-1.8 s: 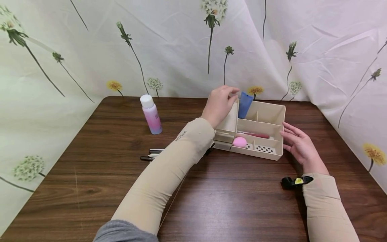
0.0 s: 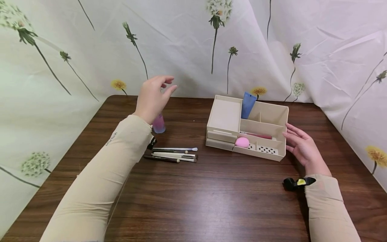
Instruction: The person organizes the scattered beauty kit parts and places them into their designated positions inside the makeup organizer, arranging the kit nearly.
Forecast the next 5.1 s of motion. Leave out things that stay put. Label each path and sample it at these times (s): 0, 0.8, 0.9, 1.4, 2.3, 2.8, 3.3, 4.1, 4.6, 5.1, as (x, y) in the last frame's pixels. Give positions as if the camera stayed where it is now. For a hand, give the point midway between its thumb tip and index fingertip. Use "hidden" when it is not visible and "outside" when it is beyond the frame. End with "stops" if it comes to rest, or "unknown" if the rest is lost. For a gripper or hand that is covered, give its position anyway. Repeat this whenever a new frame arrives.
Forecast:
pink bottle with white cap: (157, 120) (157, 120) (157, 120) (157, 120) (158, 112) (158, 113) (159, 112) (156, 112) (157, 107) (166, 101)
left hand: (168, 83) (150, 92) (149, 93) (147, 97) (148, 102) (148, 102) (148, 102) (143, 102) (147, 100) (154, 94)

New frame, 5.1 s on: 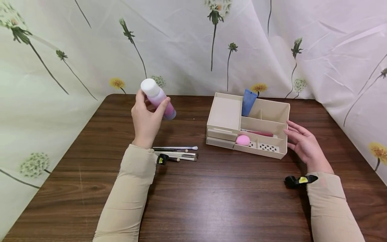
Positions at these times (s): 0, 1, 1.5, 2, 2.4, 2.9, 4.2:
pink bottle with white cap: (159, 99) (183, 88) (204, 83) (226, 81) (237, 84) (257, 95) (269, 109)
left hand: (152, 92) (178, 82) (201, 77) (224, 79) (236, 81) (255, 91) (267, 103)

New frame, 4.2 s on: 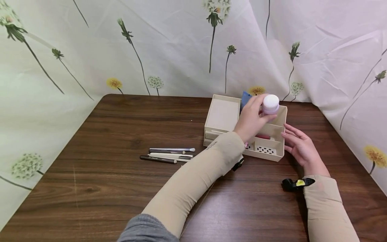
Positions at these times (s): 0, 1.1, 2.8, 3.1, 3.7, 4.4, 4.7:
left hand: (265, 106) (268, 102) (265, 101) (269, 100) (267, 108) (242, 133) (225, 144)

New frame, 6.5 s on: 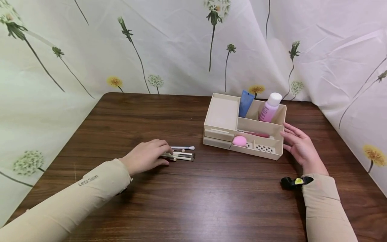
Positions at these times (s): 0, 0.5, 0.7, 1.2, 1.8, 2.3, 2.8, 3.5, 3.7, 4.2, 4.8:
dark brown makeup brush: (164, 157) (161, 160) (161, 161) (162, 159) (172, 148) (184, 138) (202, 121) (220, 108) (223, 107) (229, 106) (233, 112)
left hand: (163, 159) (155, 162) (155, 162) (156, 159) (169, 147) (182, 134) (197, 114) (214, 102) (217, 101) (224, 100) (227, 106)

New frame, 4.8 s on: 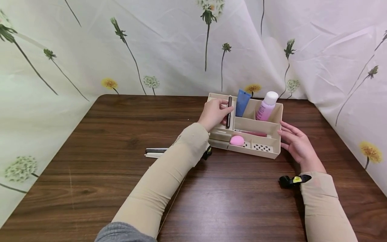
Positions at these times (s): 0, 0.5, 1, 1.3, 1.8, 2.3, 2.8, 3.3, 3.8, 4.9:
pale lavender makeup brush: (159, 149) (159, 149) (159, 149) (159, 149) (159, 149) (159, 149) (159, 149) (159, 149) (159, 149) (171, 149)
left hand: (224, 106) (224, 107) (224, 105) (224, 102) (220, 101) (206, 110) (192, 122) (178, 130) (172, 137) (166, 150)

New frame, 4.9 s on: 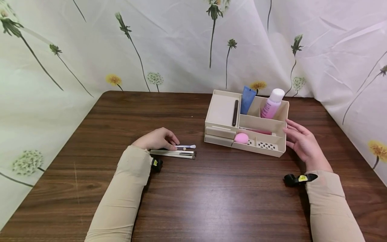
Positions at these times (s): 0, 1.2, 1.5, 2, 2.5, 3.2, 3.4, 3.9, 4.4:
pale lavender makeup brush: (176, 146) (172, 144) (171, 139) (179, 129) (186, 125) (202, 115) (207, 110) (219, 105) (227, 105)
left hand: (169, 147) (168, 146) (168, 140) (176, 130) (183, 124) (199, 113) (204, 108) (216, 101) (223, 101)

